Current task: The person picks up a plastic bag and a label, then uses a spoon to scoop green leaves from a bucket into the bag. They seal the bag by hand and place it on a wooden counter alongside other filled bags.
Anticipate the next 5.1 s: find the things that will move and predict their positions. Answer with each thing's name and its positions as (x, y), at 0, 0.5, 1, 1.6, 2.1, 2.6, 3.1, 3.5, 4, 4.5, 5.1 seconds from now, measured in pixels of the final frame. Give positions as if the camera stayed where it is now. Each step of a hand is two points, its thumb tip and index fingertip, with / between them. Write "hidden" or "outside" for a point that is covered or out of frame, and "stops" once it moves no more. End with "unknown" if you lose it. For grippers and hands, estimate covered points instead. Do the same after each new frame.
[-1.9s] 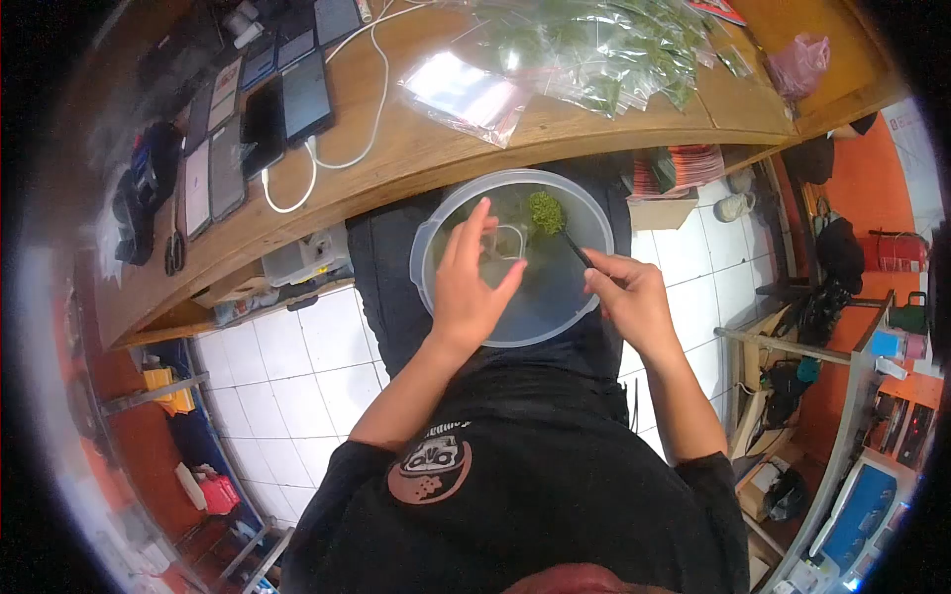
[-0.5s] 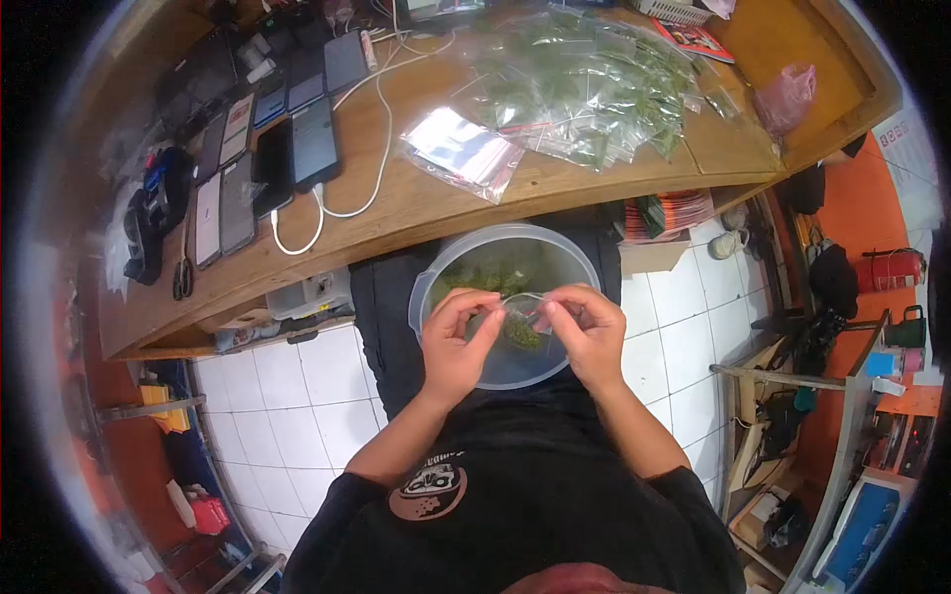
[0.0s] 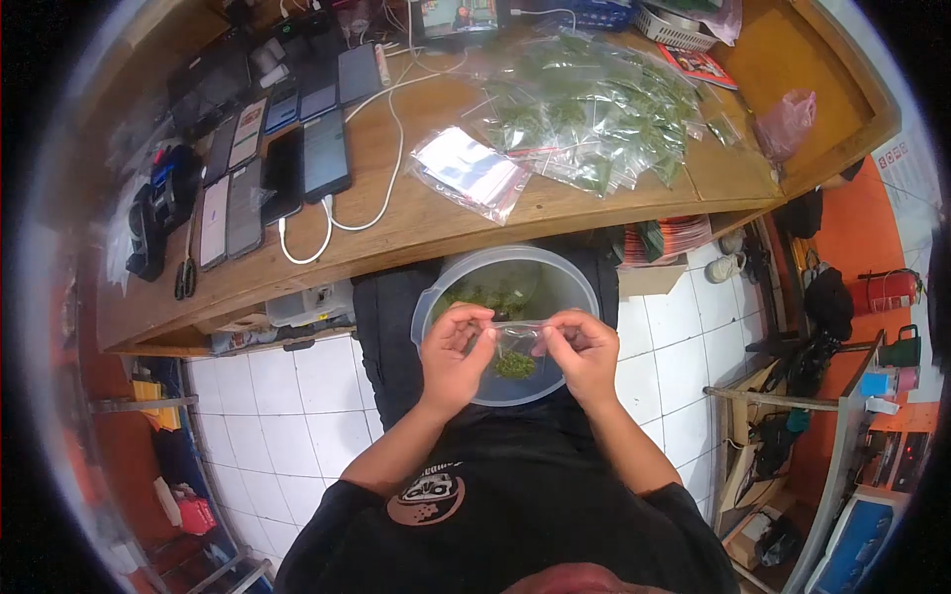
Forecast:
small clear zip bag: (516, 349) (516, 349) (511, 344) (509, 342) (506, 342) (508, 331) hidden hidden hidden hidden hidden
small clear zip bag: hidden hidden hidden hidden hidden hidden hidden hidden hidden (551, 244) (514, 315)
left hand: (494, 330)/(487, 305) (500, 330)/(493, 297) (497, 329)/(485, 293) (499, 329)/(492, 294) (501, 338)/(502, 299) (489, 323)/(485, 288) (545, 469)/(577, 450) (528, 518)/(635, 487) (469, 174)/(459, 173) (526, 261)/(518, 254) (494, 328)/(494, 318)
right hand: (548, 325)/(547, 323) (537, 328)/(538, 328) (530, 328)/(532, 326) (521, 329)/(524, 323) (511, 336)/(516, 331) (522, 323)/(523, 322) (644, 212)/(635, 188) (608, 233)/(597, 214) (601, 264)/(592, 248) (553, 273)/(556, 251) (526, 320)/(532, 304)

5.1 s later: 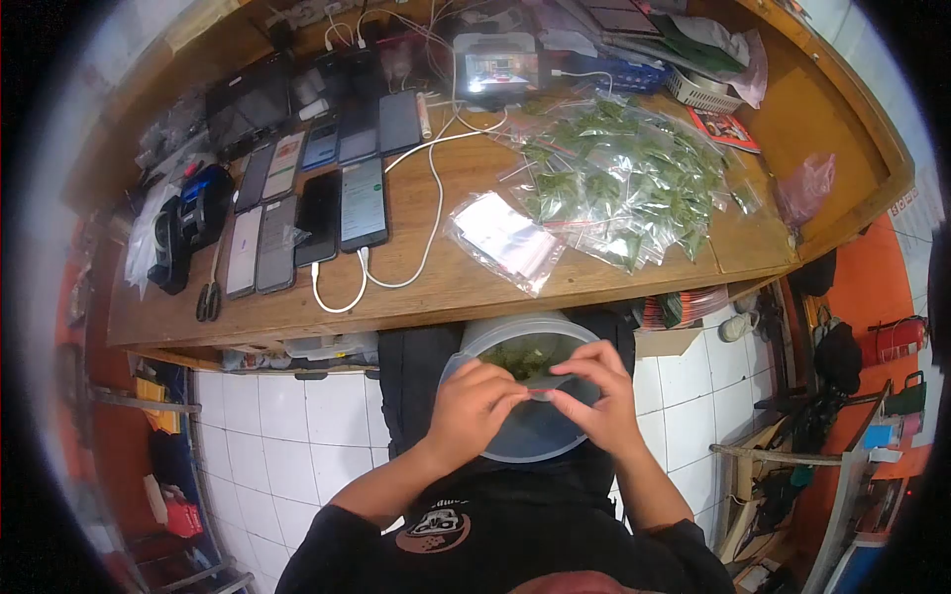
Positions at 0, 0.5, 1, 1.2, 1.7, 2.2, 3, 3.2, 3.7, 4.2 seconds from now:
black measuring spoon: (507, 377) (507, 377) (507, 377) (507, 377) (507, 377) (507, 377) (525, 351) (506, 364) (538, 368) (527, 364)
small clear zip bag: (541, 386) (543, 373) (536, 385) (540, 381) (539, 373) (509, 416) (427, 403) (434, 405) (434, 411) (436, 413)
left hand: (521, 396)/(522, 387) (531, 405)/(530, 396) (528, 400)/(527, 393) (540, 407)/(534, 406) (544, 404)/(545, 385) (516, 436)/(518, 395) (443, 435)/(381, 384) (450, 434)/(393, 384) (460, 436)/(408, 386) (461, 434)/(414, 386)
right hand: (552, 391)/(559, 376) (547, 395)/(551, 395) (540, 402)/(548, 407) (541, 392)/(554, 385) (548, 377)/(568, 384) (547, 388)/(548, 383) (526, 342)/(527, 338) (490, 346)/(489, 337) (532, 358)/(533, 358) (523, 355)/(512, 351)

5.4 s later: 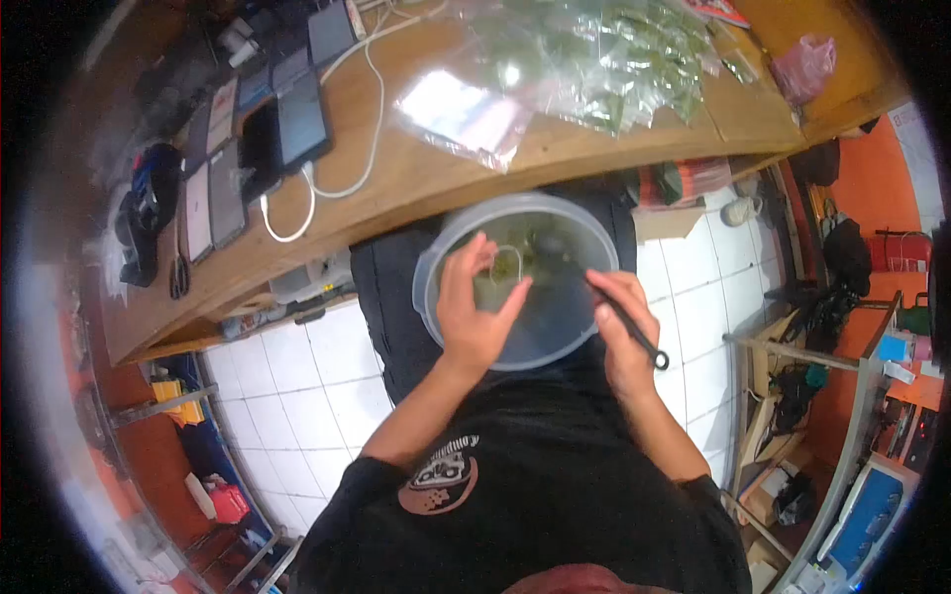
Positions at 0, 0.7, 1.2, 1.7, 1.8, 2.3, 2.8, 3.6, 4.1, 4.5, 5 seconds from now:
black measuring spoon: (602, 296) hidden hidden hidden hidden hidden (497, 254) stops
small clear zip bag: (504, 270) (541, 291) (536, 291) (529, 294) (529, 294) (526, 296) hidden hidden hidden hidden hidden
small clear zip bag: hidden hidden hidden hidden hidden hidden hidden (443, 90) (521, 203) (521, 288) (530, 270)
left hand: (525, 279)/(482, 226) (516, 285)/(513, 264) (515, 285)/(512, 260) (514, 290)/(515, 260) (517, 291)/(518, 260) (513, 293)/(508, 251) (455, 105)/(443, 87) (434, 84)/(425, 87) (502, 219)/(487, 197) (501, 301)/(503, 291) (513, 313)/(505, 307)
right hand: (600, 305)/(598, 270) (566, 284)/(573, 260) (558, 284)/(566, 241) (538, 290)/(544, 237) (536, 291)/(541, 237) (544, 290)/(540, 262) (671, 179)/(661, 144) (623, 220)/(610, 198) (547, 218)/(545, 206) (533, 300)/(528, 284) (523, 305)/(532, 294)

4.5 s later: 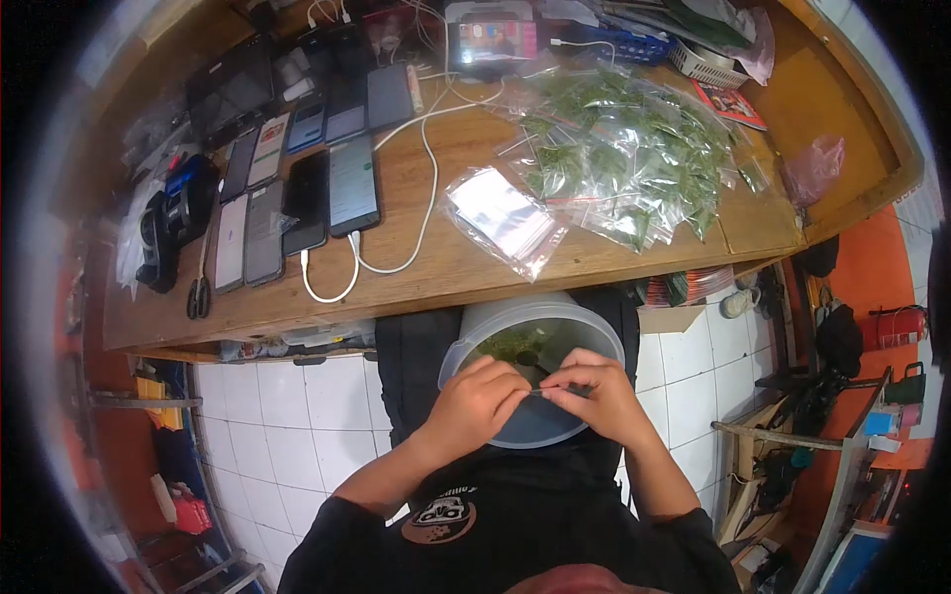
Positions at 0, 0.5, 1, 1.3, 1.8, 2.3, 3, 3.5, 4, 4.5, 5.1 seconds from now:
black measuring spoon: (536, 367) (536, 367) (536, 367) (536, 367) (536, 367) (536, 367) (534, 385) (550, 357) (554, 357) (551, 357) (572, 375)
small clear zip bag: (541, 383) (550, 368) (544, 377) (541, 365) (548, 405) (526, 403) (415, 388) (430, 392) (436, 395) (443, 391) (442, 385)
left hand: (522, 392)/(525, 384) (530, 403)/(524, 398) (534, 394)/(528, 396) (540, 397)/(531, 400) (542, 423)/(563, 384) (528, 423)/(530, 372) (433, 418)/(363, 357) (443, 418)/(377, 358) (456, 419)/(394, 355) (457, 420)/(390, 353) (455, 412)/(390, 344)
right hand: (550, 394)/(547, 380) (541, 398)/(549, 389) (537, 387)/(541, 392) (548, 374)/(571, 378) (551, 397)/(568, 392) (545, 376)/(554, 356) (544, 387)/(545, 383) (527, 338)/(518, 322) (529, 342)/(526, 335) (519, 336)/(512, 325) (527, 362)/(521, 353)

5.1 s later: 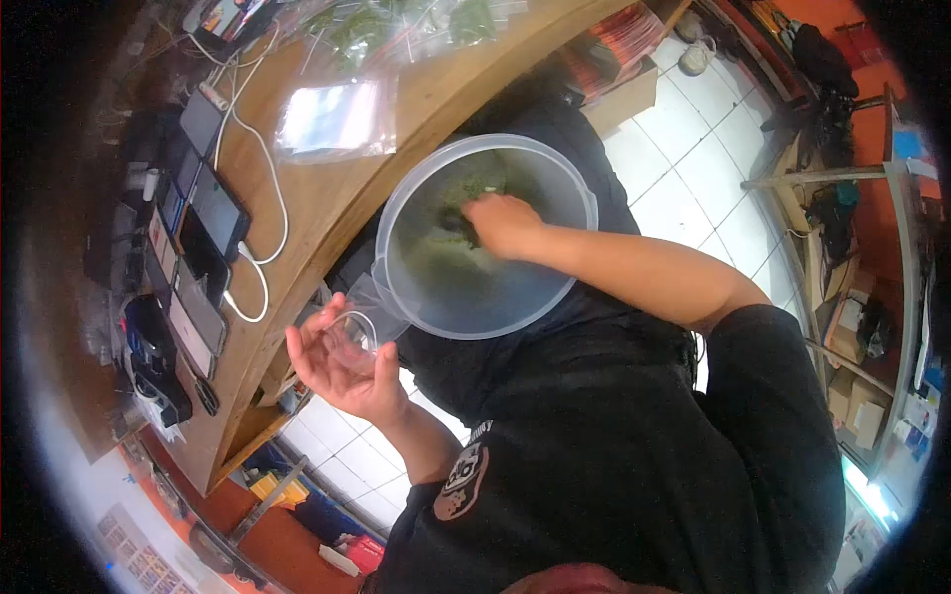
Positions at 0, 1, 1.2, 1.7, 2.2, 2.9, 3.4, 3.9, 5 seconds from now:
black measuring spoon: (465, 224) (484, 190) (488, 231) (480, 185) (486, 213) (472, 209) (463, 207) (453, 187) (457, 225)
right hand: (487, 227)/(479, 221) (481, 217)/(487, 198) (489, 234)/(496, 223) (486, 218)/(490, 200) (494, 228)/(495, 213) (484, 224)/(483, 208) (476, 221)/(475, 207) (465, 189)/(455, 176) (480, 216)/(467, 211)

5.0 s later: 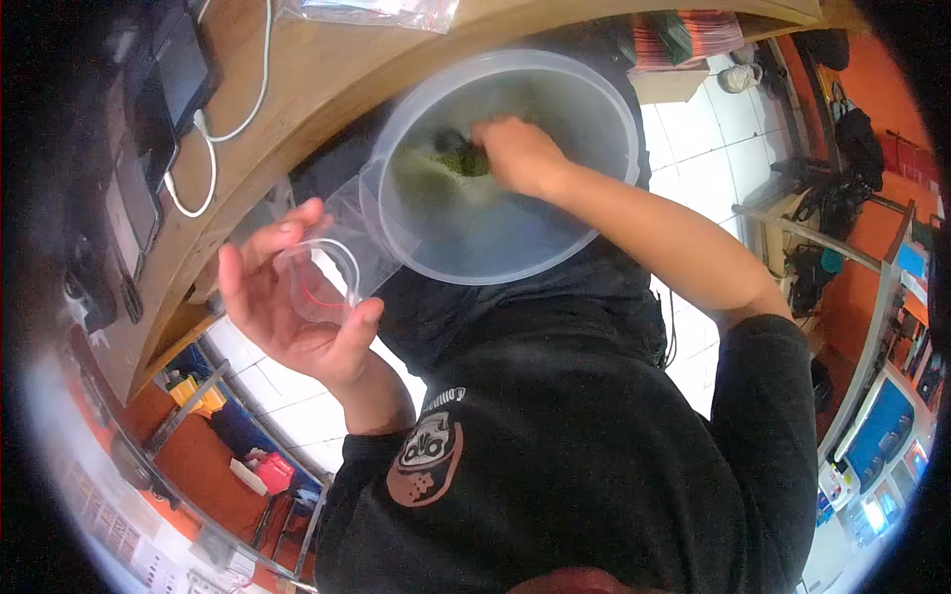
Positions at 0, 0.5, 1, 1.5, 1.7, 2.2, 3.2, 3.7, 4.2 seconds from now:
black measuring spoon: (467, 147) (495, 157) (484, 161) (568, 140) (567, 141) (594, 159) (472, 173) (472, 173) hidden
small clear zip bag: (334, 263) (346, 275) (368, 275) (477, 174) (482, 155) (491, 150) (539, 208) (516, 211) (511, 218)
left hand: (380, 302)/(212, 240) (393, 320)/(235, 241) (423, 313)/(257, 239) (515, 185)/(446, 106) (513, 163)/(438, 93) (515, 163)/(451, 97) (492, 204)/(477, 175) (481, 207)/(449, 158) (490, 211)/(468, 156)
right hand: (493, 145)/(478, 135) (516, 166)/(516, 164) (526, 172)/(501, 162) (602, 168)/(583, 144) (604, 172)/(586, 142) (612, 185)/(597, 150) (577, 174)/(581, 167) (547, 190)/(553, 182) (521, 203)/(529, 189)

